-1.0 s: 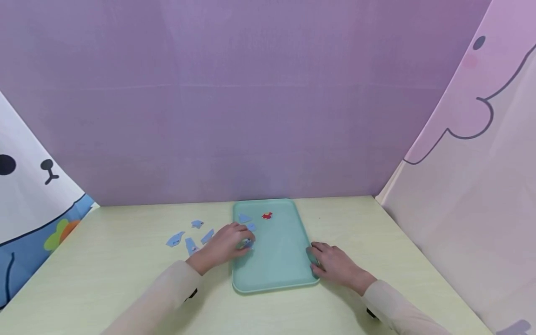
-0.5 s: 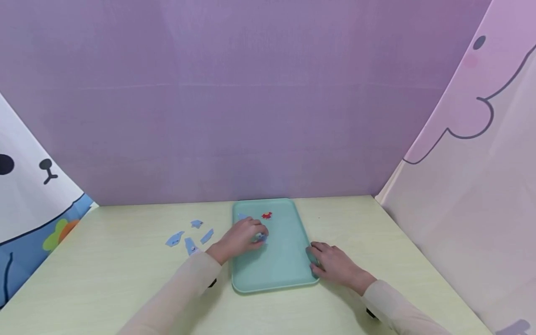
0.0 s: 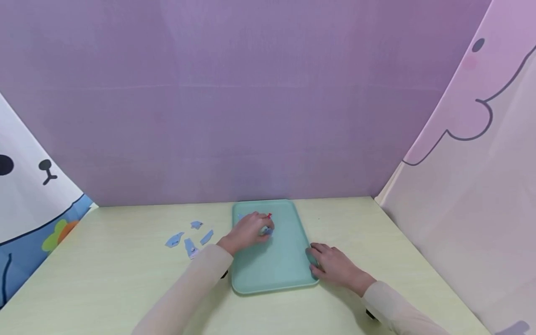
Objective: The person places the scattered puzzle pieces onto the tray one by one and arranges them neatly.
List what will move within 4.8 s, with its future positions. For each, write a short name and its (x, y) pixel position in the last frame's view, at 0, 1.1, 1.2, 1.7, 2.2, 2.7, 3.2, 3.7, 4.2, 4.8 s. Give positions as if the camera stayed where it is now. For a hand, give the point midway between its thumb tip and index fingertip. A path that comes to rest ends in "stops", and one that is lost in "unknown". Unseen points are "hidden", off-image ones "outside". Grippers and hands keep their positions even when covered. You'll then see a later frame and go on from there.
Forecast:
blue puzzle piece with yellow pattern: (266, 231) (273, 220) (274, 220) (276, 220) (277, 221) (278, 224) (278, 223) (277, 224) (272, 226) (272, 226)
left hand: (269, 234) (277, 222) (277, 222) (280, 223) (280, 223) (280, 225) (280, 224) (278, 222) (270, 221) (253, 227)

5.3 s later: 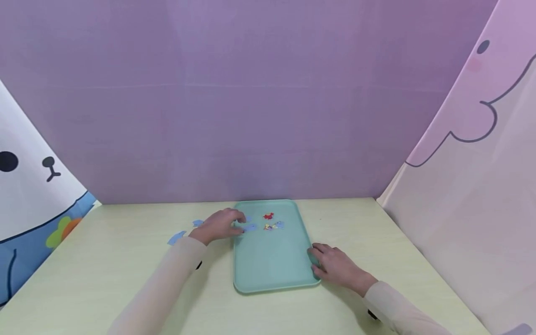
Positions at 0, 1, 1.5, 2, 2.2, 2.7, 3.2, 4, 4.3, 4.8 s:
narrow blue puzzle piece: (209, 236) (209, 236) (209, 235) (209, 235) (209, 235) (210, 234) (211, 236) (219, 236) (227, 238) (241, 241)
left hand: (242, 228) (212, 235) (207, 238) (207, 237) (205, 237) (205, 236) (205, 237) (214, 238) (223, 240) (237, 244)

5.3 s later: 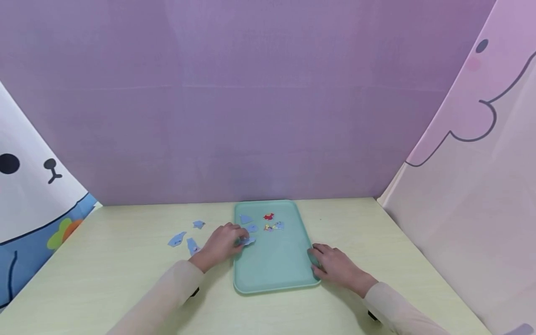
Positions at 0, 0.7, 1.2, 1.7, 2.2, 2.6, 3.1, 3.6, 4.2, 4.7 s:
left hand: (243, 243) (243, 243) (242, 242) (229, 242) (209, 248) (199, 251) (194, 253) stops

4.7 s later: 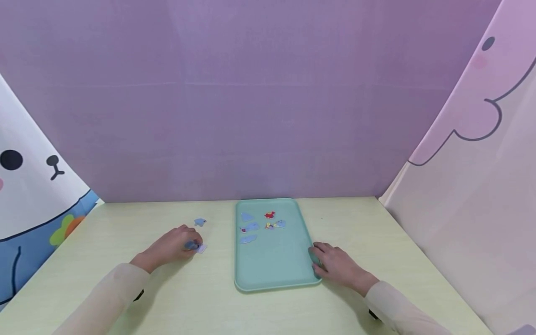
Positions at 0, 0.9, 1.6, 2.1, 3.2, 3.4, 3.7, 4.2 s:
long blue puzzle piece with pale pink end: (195, 247) (195, 248) (205, 246) (225, 246) (264, 244) (269, 240) (276, 235) (280, 233)
left hand: (196, 250) (196, 250) (207, 248) (226, 247) (264, 246) (270, 242) (276, 236) (279, 234)

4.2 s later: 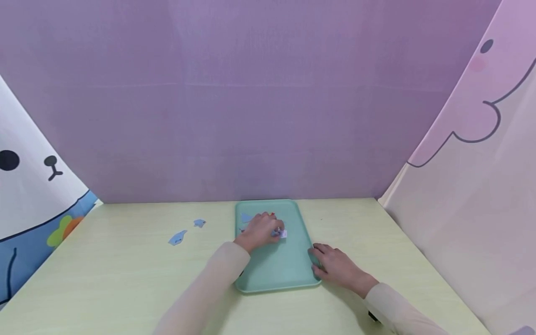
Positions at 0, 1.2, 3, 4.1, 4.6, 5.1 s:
left hand: (279, 235) (281, 236) (230, 233) (201, 225) stops

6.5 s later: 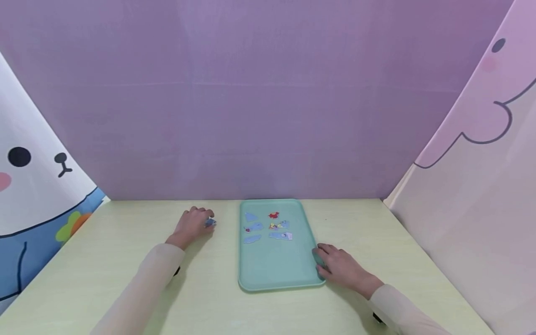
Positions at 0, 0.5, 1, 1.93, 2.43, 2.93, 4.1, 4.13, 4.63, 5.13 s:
small star-like blue puzzle piece: (210, 222) (218, 228) (231, 236) (250, 251) stops
left hand: (211, 222) (219, 229) (232, 238) (252, 253) (254, 255) (254, 255) (222, 243) (220, 242) (201, 238) (189, 236)

